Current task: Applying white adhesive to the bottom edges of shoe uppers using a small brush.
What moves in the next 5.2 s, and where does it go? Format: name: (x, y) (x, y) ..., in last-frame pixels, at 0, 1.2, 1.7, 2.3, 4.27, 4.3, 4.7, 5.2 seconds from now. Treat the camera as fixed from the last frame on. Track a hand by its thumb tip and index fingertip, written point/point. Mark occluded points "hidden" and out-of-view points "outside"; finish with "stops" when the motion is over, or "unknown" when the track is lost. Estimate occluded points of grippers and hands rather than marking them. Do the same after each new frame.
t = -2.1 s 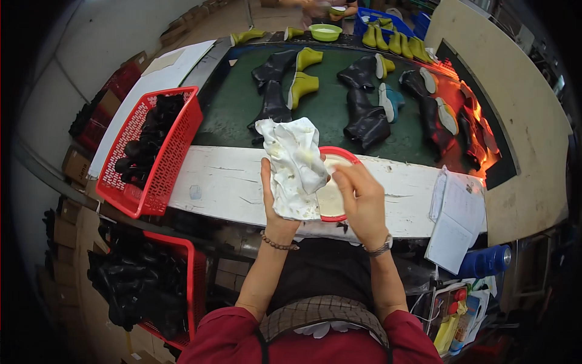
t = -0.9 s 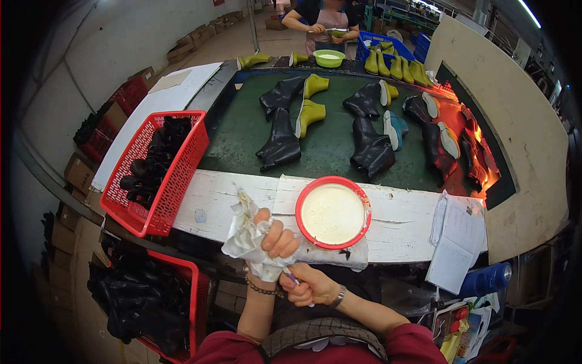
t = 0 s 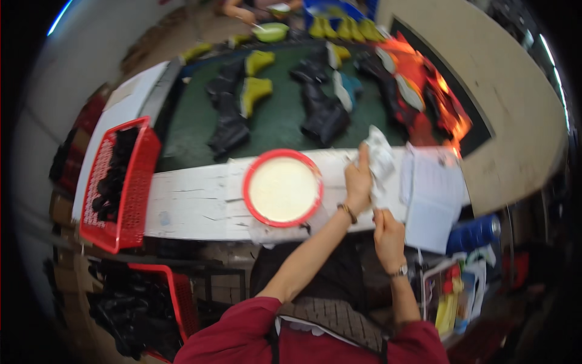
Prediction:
stained white rag: (379, 164) (368, 165) stops
purple and white toothbrush: (375, 203) (380, 193) (373, 203) (404, 208) (384, 180) (384, 182) (384, 191) (377, 198)
left hand: (364, 146)/(376, 159) (375, 178)/(367, 156) (374, 177)/(369, 173) (368, 157)/(361, 158) (381, 183)/(381, 182) (380, 183)/(380, 184) (379, 192)/(377, 190) (369, 170)/(362, 148)
right hand: (376, 211)/(377, 218) (378, 198)/(376, 196) (375, 211)/(376, 207) (405, 215)/(399, 211) (388, 192)/(390, 174) (386, 193)/(390, 175) (390, 199)/(381, 184) (382, 208)/(378, 191)

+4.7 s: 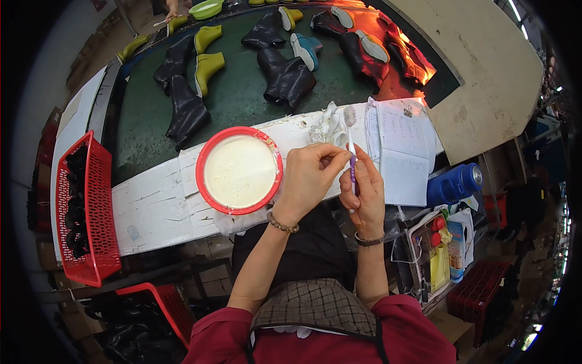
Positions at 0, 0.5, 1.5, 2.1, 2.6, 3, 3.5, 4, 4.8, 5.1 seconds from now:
purple and white toothbrush: (352, 153) (345, 163) (330, 169) (328, 169) (318, 171) (318, 181) stops
orange-handled awl: hidden hidden hidden hidden hidden (443, 248) (391, 178) (363, 168) (362, 164) (353, 149)
left hand: (347, 155)/(344, 153) (331, 133)/(319, 110) (329, 167)/(329, 160) (328, 167)/(328, 162) (329, 165)/(328, 160) (337, 173)/(337, 169) stops
right hand: (360, 161)/(347, 146) (353, 172)/(345, 154) (431, 246)/(431, 246) (420, 247)/(421, 239) (417, 241)/(414, 238) (439, 246)/(441, 246) (389, 173)/(383, 172) (356, 165)/(356, 168) (354, 164)/(356, 164) (345, 151)/(349, 157)

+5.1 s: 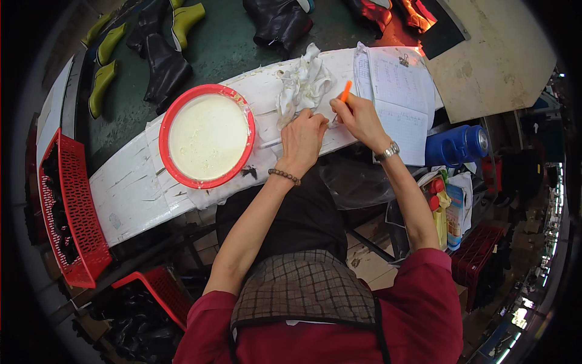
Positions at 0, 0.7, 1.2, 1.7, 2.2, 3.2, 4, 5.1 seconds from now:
orange-handled awl: (342, 100) (358, 102) (357, 107) (356, 106) (342, 105) (334, 123) (399, 128) (358, 106)
right hand: (333, 103)/(337, 109) (346, 107)/(351, 118) (348, 105)/(346, 115) (347, 103)/(347, 109) (334, 107)/(338, 112) (341, 131)/(340, 120) (382, 132)/(375, 139) (351, 107)/(348, 114)

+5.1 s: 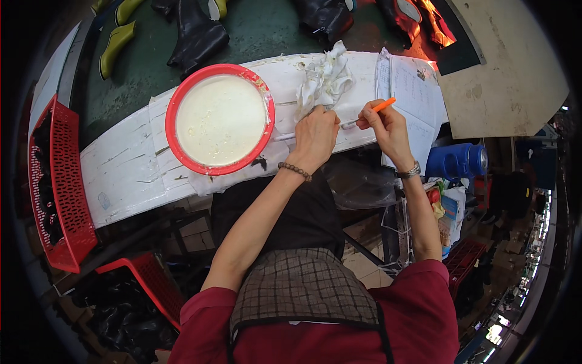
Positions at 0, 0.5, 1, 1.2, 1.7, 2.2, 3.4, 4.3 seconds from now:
orange-handled awl: (374, 110) (367, 118) (361, 118) (385, 110) (366, 102) (385, 111) (393, 119) (401, 124)
right hand: (367, 110)/(362, 116) (360, 118)/(362, 117) (351, 126)/(356, 137) (379, 107)/(372, 110) (357, 103)/(358, 111) (377, 110)/(372, 113) (382, 122)/(378, 132) (396, 120)/(392, 119)

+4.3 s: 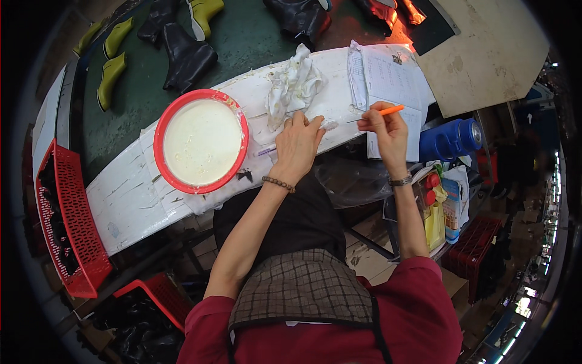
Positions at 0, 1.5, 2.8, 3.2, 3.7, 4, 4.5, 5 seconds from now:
orange-handled awl: (380, 113) (360, 104) (340, 126) (370, 131) (363, 121) (356, 121) (355, 130) (345, 124)
right hand: (374, 110)/(371, 110) (352, 104)/(352, 106) (338, 131)/(339, 123) (360, 131)/(362, 140) (355, 123)/(356, 116) (347, 121)/(350, 118) (344, 127)/(344, 123) (339, 126)/(341, 121)

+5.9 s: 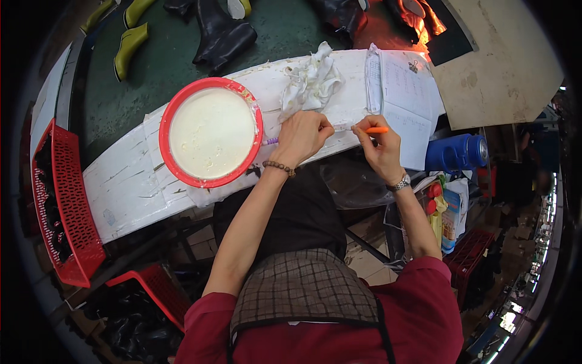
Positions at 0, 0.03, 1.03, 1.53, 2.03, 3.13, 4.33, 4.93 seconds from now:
orange-handled awl: (367, 130) (370, 129) (372, 130) (347, 159) (361, 123) (390, 115) (348, 166) (359, 141)
right hand: (359, 129)/(364, 124) (358, 130)/(363, 125) (360, 129)/(366, 125) (344, 155)/(339, 147) (358, 128)/(355, 122) (383, 112)/(373, 119) (348, 164)/(340, 156) (351, 142)/(350, 134)

